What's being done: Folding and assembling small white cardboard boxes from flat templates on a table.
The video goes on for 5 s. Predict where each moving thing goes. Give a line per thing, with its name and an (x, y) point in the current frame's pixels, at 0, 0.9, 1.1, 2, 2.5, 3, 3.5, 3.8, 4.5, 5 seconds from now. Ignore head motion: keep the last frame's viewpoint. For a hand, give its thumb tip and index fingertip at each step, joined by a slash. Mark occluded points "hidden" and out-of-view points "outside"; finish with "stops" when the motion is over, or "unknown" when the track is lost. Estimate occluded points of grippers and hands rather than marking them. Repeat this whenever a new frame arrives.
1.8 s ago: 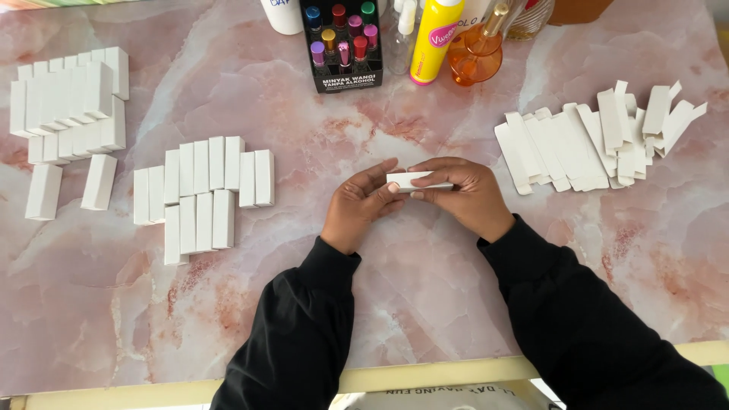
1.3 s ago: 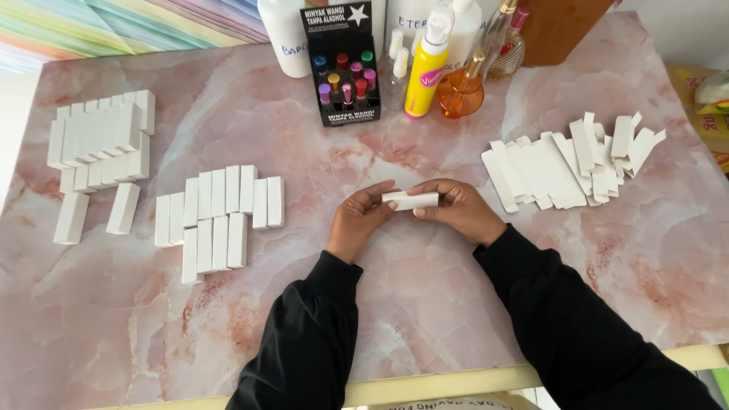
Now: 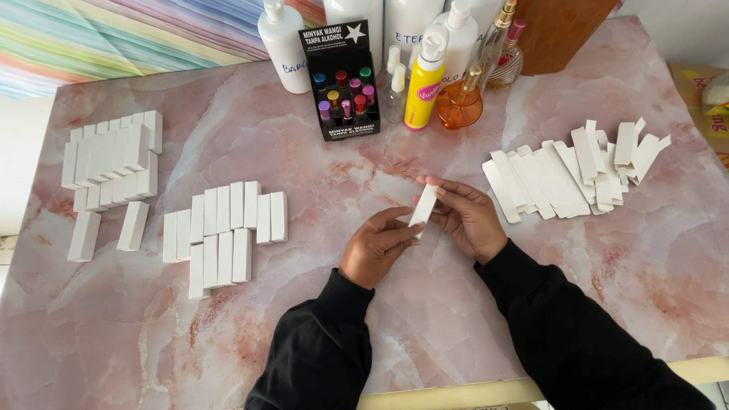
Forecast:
small white assembled cardboard box: (424, 208) (378, 232) (312, 268) (249, 247) (254, 253) stops
white cardboard box template: hidden hidden hidden hidden hidden hidden (580, 183) (580, 183) (570, 178) (564, 175)
left hand: (418, 238)/(423, 224) (390, 263)/(400, 254) (323, 299)/(332, 287) (253, 282)/(262, 265) (352, 255)/(353, 229) (430, 240)/(419, 210) (438, 233)/(422, 204) (569, 210)/(560, 189) (577, 206)/(552, 190) (568, 206)/(547, 187)
right hand: (436, 190)/(427, 177) (384, 220)/(380, 205) (320, 261)/(310, 251) (260, 258)/(243, 249) (361, 239)/(352, 221) (432, 247)/(437, 209) (435, 246)/(437, 208) (558, 211)/(556, 188) (564, 208)/(562, 206) (556, 207)/(555, 204)

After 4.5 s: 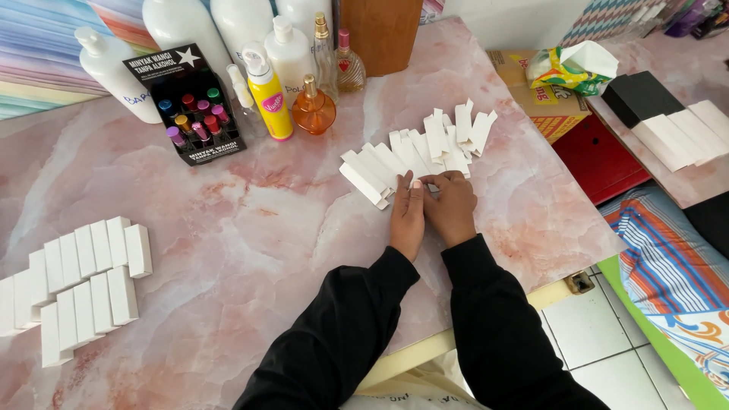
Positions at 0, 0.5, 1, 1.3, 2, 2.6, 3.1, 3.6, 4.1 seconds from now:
white cardboard box template: (409, 158) (400, 157) (388, 158) (345, 198) (262, 222) (276, 225) (289, 216) (297, 228) (268, 219)
left hand: (414, 182)/(403, 172) (408, 183)/(397, 170) (404, 184)/(379, 170) (349, 203)/(333, 183) (285, 230)/(275, 203) (293, 226)/(290, 213) (274, 224)/(263, 216) (287, 233)/(286, 222) (276, 227)/(267, 215)
right hand: (421, 186)/(422, 184) (409, 186)/(411, 184) (424, 184)/(423, 169) (390, 216)/(383, 207) (291, 238)/(286, 208) (298, 236)/(297, 231) (306, 214)/(308, 200) (305, 227)/(299, 216) (306, 219)/(306, 184)

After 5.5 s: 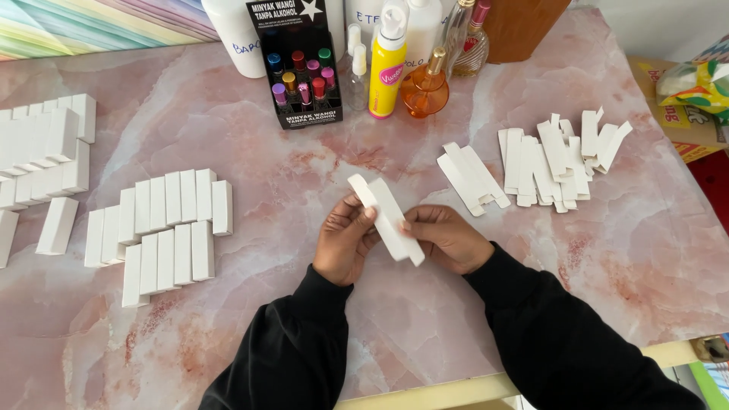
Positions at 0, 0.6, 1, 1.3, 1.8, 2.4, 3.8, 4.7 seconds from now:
white cardboard box template: (387, 219) (394, 207) (385, 209) (382, 205) (373, 210) (392, 204) (376, 212) (380, 209)
left hand: (376, 208)/(373, 199) (394, 218)/(384, 193) (373, 206)/(367, 199) (386, 212)/(379, 201) (382, 214)/(371, 209) (380, 214)/(382, 204) (366, 201)/(368, 185) (379, 209)/(371, 190)
right hand: (398, 227)/(402, 231) (394, 222)/(391, 206) (392, 227)/(390, 213) (398, 217)/(398, 208) (397, 226)/(398, 230) (386, 230)/(389, 189) (391, 225)/(385, 223) (394, 220)/(398, 215)

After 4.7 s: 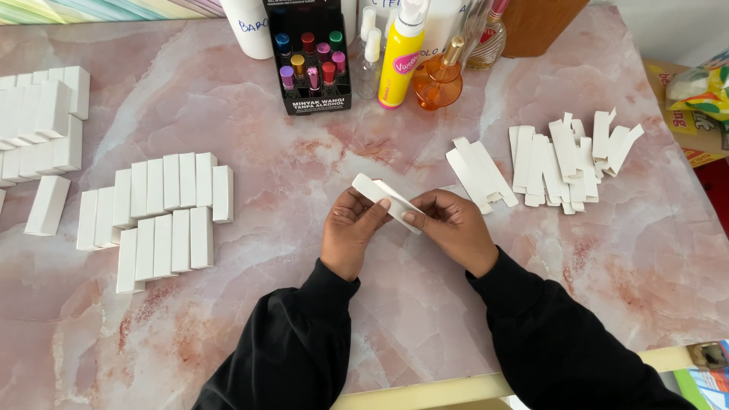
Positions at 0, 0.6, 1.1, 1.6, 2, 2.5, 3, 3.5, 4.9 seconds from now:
white cardboard box template: (390, 202) (404, 190) (389, 191) (393, 209) (386, 214) (405, 216) (391, 194) (383, 190) (403, 195)
left hand: (388, 202)/(380, 181) (393, 205)/(386, 183) (388, 203)/(386, 183) (417, 232)/(399, 201) (412, 221)/(397, 204) (400, 215)/(393, 202) (386, 204)/(373, 183) (382, 202)/(377, 180) (375, 198)/(362, 183)
right hand: (404, 214)/(407, 209) (410, 204)/(414, 198) (403, 219)/(404, 211) (398, 232)/(403, 198) (397, 229)/(400, 208) (415, 215)/(415, 212) (421, 193)/(426, 181) (428, 198)/(421, 183) (420, 202)/(425, 186)

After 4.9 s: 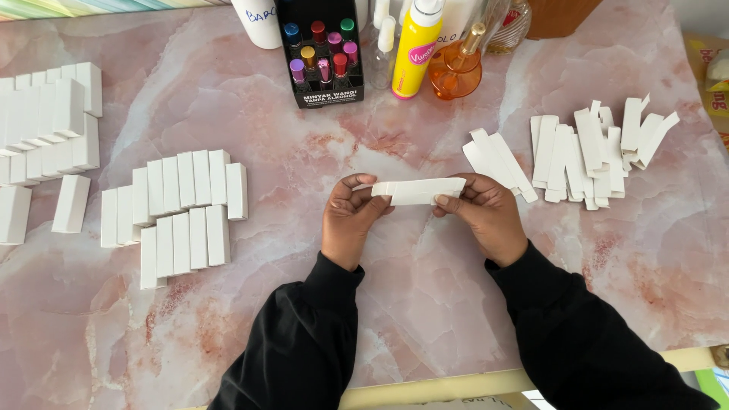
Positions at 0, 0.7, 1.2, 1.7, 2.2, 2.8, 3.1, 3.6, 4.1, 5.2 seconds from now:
white cardboard box template: (417, 191) (419, 187) (421, 194) (424, 197) (418, 196) (419, 196) (419, 200) (432, 209) (418, 195) (420, 198)
left hand: (388, 195)/(375, 179) (373, 182)/(368, 166) (381, 189)/(378, 178) (388, 197)/(397, 185) (390, 196)/(389, 184) (397, 203)/(391, 191) (400, 205)/(396, 193) (417, 226)/(421, 204) (384, 191)/(378, 185) (386, 196)/(381, 191)
right hand: (435, 199)/(440, 182) (438, 197)/(444, 176) (438, 200)/(440, 184) (438, 199)/(441, 182) (431, 208)/(432, 191) (448, 194)/(450, 187) (438, 196)/(439, 184) (446, 191)/(449, 188) (452, 192)/(451, 186) (441, 204)/(442, 200)

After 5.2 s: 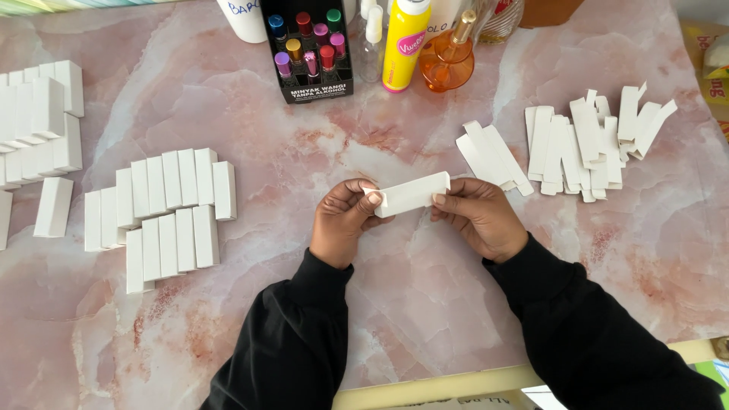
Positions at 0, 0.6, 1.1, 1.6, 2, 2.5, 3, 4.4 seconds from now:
white cardboard box template: (412, 194) (389, 194) (401, 207) (401, 202) (385, 192) (385, 200) (402, 198) (399, 214)
left hand: (377, 192)/(373, 187) (390, 198)/(381, 165) (409, 212)/(400, 191) (401, 202)/(385, 189) (389, 198)/(374, 182) (386, 192)/(374, 185) (359, 183)/(380, 170) (386, 204)/(387, 199)
right hand: (435, 199)/(436, 195) (414, 223)/(414, 190) (410, 220)/(418, 219) (414, 224)/(415, 204) (415, 214)/(405, 202) (413, 223)/(409, 205) (435, 202)/(434, 191) (413, 228)/(419, 233)

